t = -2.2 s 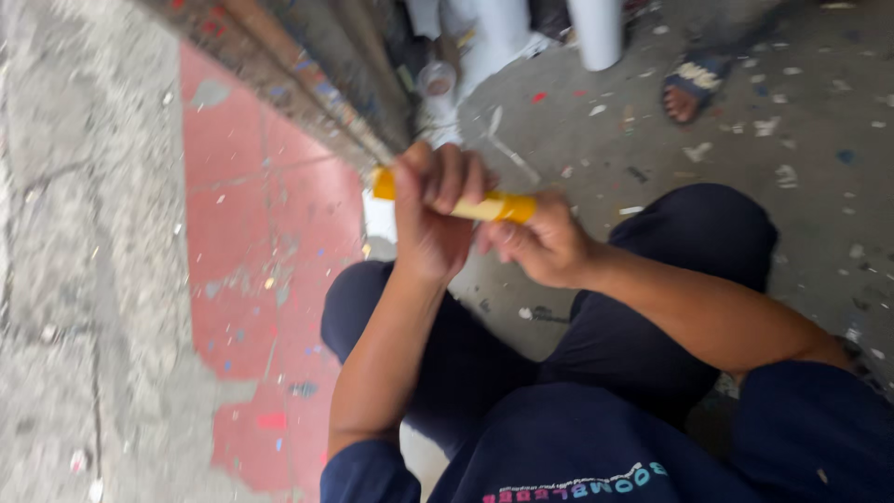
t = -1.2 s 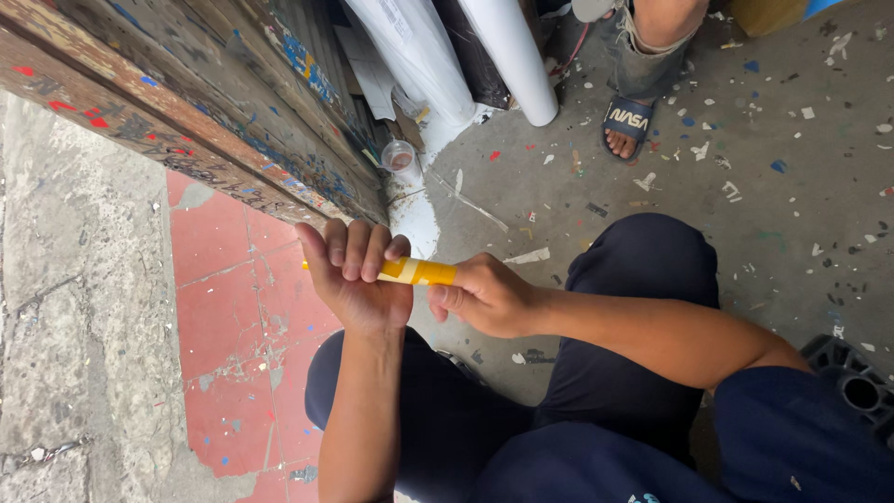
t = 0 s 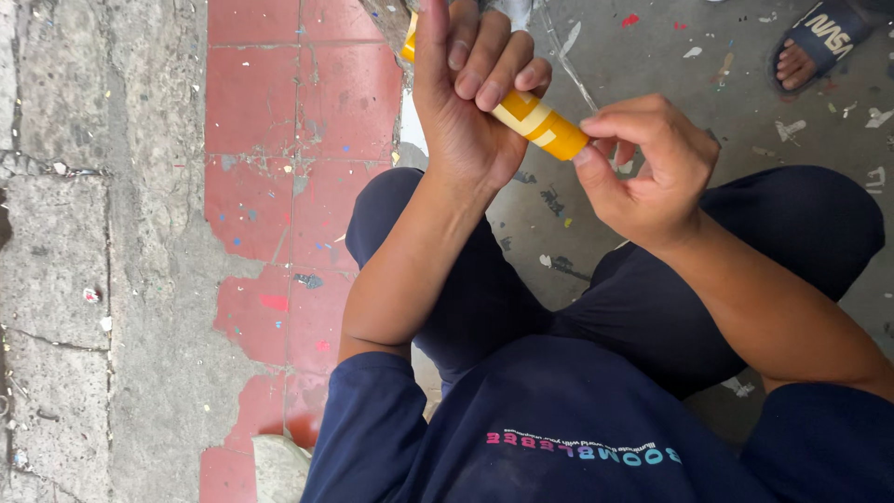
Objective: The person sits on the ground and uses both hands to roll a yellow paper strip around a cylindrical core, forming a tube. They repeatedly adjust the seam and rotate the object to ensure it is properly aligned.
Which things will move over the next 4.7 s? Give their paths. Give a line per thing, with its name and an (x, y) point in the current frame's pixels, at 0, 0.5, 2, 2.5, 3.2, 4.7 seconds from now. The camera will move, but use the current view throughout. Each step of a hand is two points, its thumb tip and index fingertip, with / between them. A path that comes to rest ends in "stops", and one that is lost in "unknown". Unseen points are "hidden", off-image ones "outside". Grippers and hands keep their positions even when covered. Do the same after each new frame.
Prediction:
yellow rolled paper tube: (496, 95) (533, 95) (573, 73) (557, 89) (517, 91) (531, 73)
left hand: outside/(453, 69) (501, 19)/(518, 100) (569, 56)/(587, 26) (549, 46)/(566, 87) (492, 31)/(516, 69) (503, 14)/(523, 55)
right hand: (583, 138)/(600, 122) (588, 131)/(609, 128) (626, 97)/(621, 105) (591, 122)/(601, 122) (589, 127)/(592, 112) (582, 126)/(593, 105)

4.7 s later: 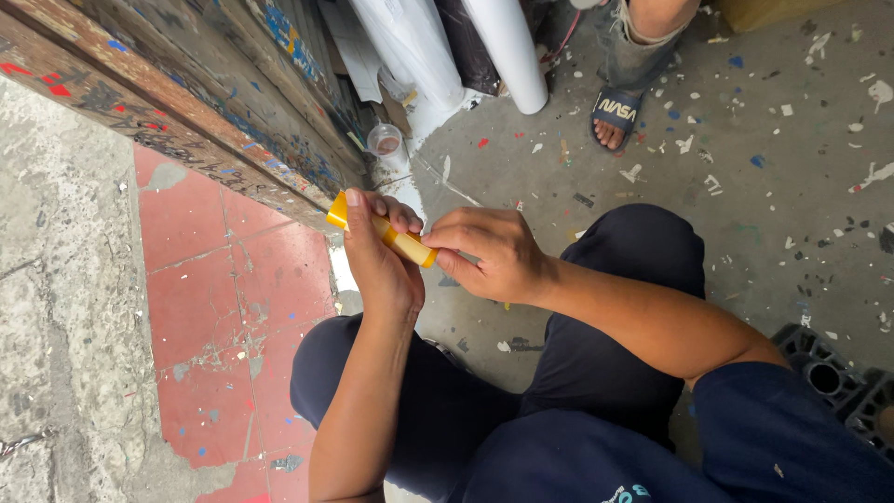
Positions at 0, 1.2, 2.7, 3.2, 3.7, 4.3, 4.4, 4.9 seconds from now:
yellow rolled paper tube: (383, 231) (397, 232) (404, 225) (432, 210) (443, 213) (446, 220) (443, 221) (411, 225)
left hand: (349, 200)/(378, 218) (387, 204)/(421, 225) (399, 207)/(428, 211) (459, 232)/(433, 198) (456, 229)/(433, 189) (457, 234)/(438, 201) (456, 233)/(436, 197) (447, 229)/(432, 196)
right hand: (435, 254)/(430, 242) (449, 276)/(455, 236) (445, 258)/(447, 227) (476, 215)/(464, 201) (475, 247)/(509, 179) (466, 257)/(462, 203) (467, 257)/(460, 208) (441, 237)/(438, 189)

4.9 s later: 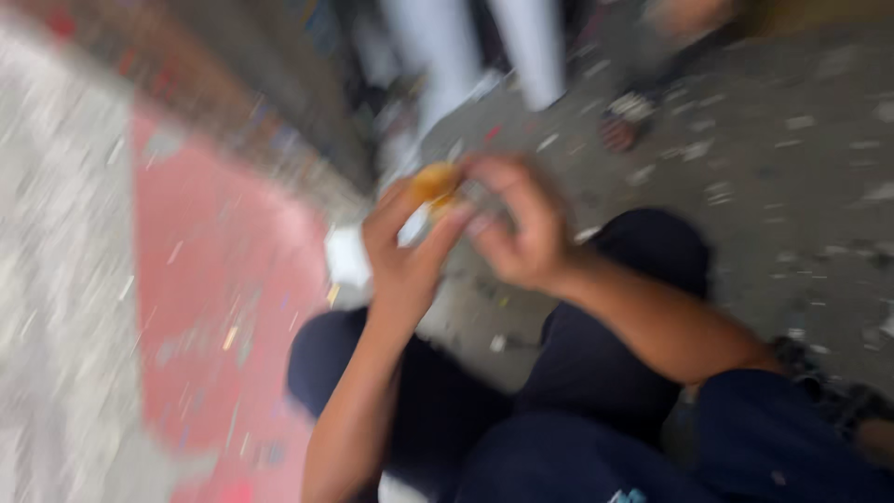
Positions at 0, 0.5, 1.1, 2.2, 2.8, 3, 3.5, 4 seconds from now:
yellow rolled paper tube: (440, 189) (439, 182) (450, 196) (444, 198) (444, 205) (460, 192) (468, 183) (452, 177)
left hand: (480, 196)/(465, 158) (472, 196)/(457, 165) (484, 208)/(463, 182) (455, 204)/(442, 165) (449, 208)/(441, 176) (466, 201)/(453, 170) (478, 200)/(462, 164) (463, 188)/(450, 155)
right hand: (470, 205)/(472, 150) (457, 216)/(456, 172) (461, 230)/(458, 186) (461, 229)/(455, 213) (468, 233)/(455, 220) (475, 214)/(461, 181) (474, 192)/(475, 167) (465, 197)/(466, 169)

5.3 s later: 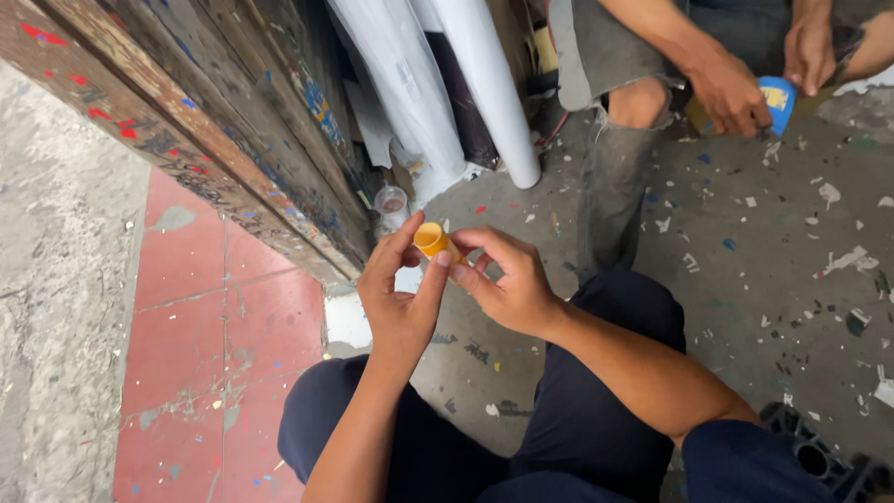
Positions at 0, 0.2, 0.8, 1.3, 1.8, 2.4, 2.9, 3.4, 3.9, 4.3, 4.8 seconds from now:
yellow rolled paper tube: (437, 246) (441, 251) (446, 249) (457, 234) (454, 239) (450, 245) (446, 257) (435, 255) (391, 246) (427, 262) (483, 283)
left hand: (445, 255)/(420, 212) (453, 259)/(428, 217) (455, 257)/(428, 214) (460, 257)/(446, 229) (460, 253)/(442, 225) (456, 259)/(439, 237) (454, 268)/(443, 242) (458, 255)/(459, 226) (389, 225)/(407, 227) (453, 246)/(457, 257) (515, 288)/(506, 292)
right hand: (451, 267)/(451, 241) (453, 269)/(453, 243) (456, 264)/(460, 236) (464, 256)/(470, 230) (461, 256)/(466, 230) (460, 262)/(463, 234) (458, 273)/(449, 250) (451, 272)/(450, 245) (480, 244)/(474, 235) (485, 235)/(471, 233) (482, 247)/(449, 268)

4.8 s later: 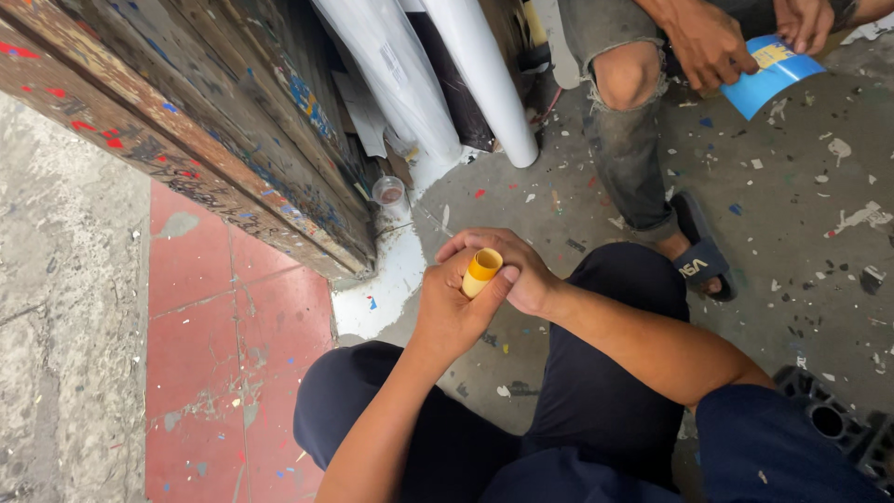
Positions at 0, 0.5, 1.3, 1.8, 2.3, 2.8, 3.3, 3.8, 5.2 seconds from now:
yellow rolled paper tube: (479, 275) (489, 279) (410, 256) (374, 262) (380, 250) (425, 270) (425, 247) (454, 237) (473, 228)
left hand: (510, 278)/(502, 282) (520, 279)/(511, 281) (432, 236)/(436, 259) (380, 239)/(386, 258) (396, 232)/(401, 241) (446, 250)/(447, 262) (412, 217)/(437, 231) (455, 246)/(449, 218) (470, 256)/(455, 221)
right hand: (477, 242)/(447, 264) (480, 244)/(460, 268) (472, 266)/(471, 272) (551, 227)/(557, 225) (459, 262)/(465, 258) (456, 260)/(449, 256) (463, 277)/(454, 255) (469, 259)/(467, 245) (489, 244)/(495, 220)

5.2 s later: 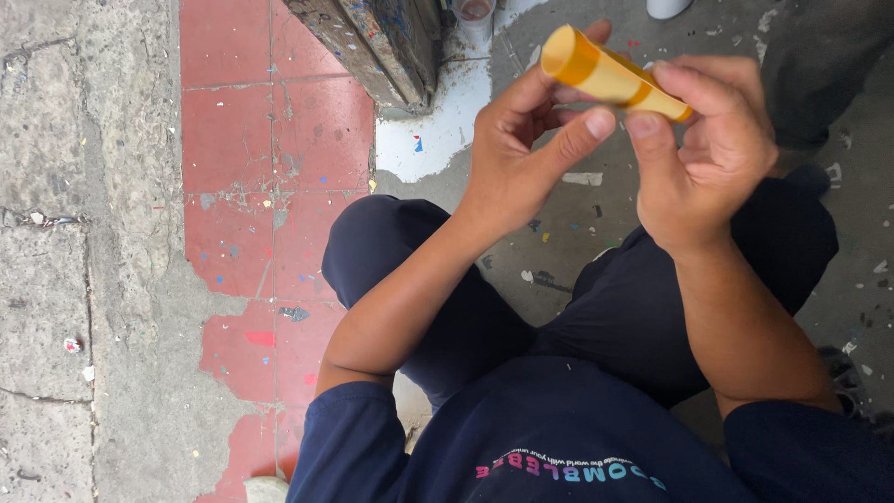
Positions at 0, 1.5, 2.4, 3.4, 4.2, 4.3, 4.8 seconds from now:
yellow rolled paper tube: (617, 80) (587, 124) (598, 118) (598, 141) (612, 155) (600, 141) (568, 103)
left hand: (596, 127)/(590, 61) (608, 138)/(598, 101) (624, 142)/(611, 97) (628, 171)/(619, 110) (637, 185)/(635, 134) (625, 167)/(631, 128) (588, 119)/(600, 91)
right hand: (633, 114)/(662, 75) (651, 124)/(681, 35) (632, 161)/(735, 45) (624, 178)/(704, 82) (665, 176)/(680, 99) (657, 174)/(681, 102) (634, 144)/(668, 95)

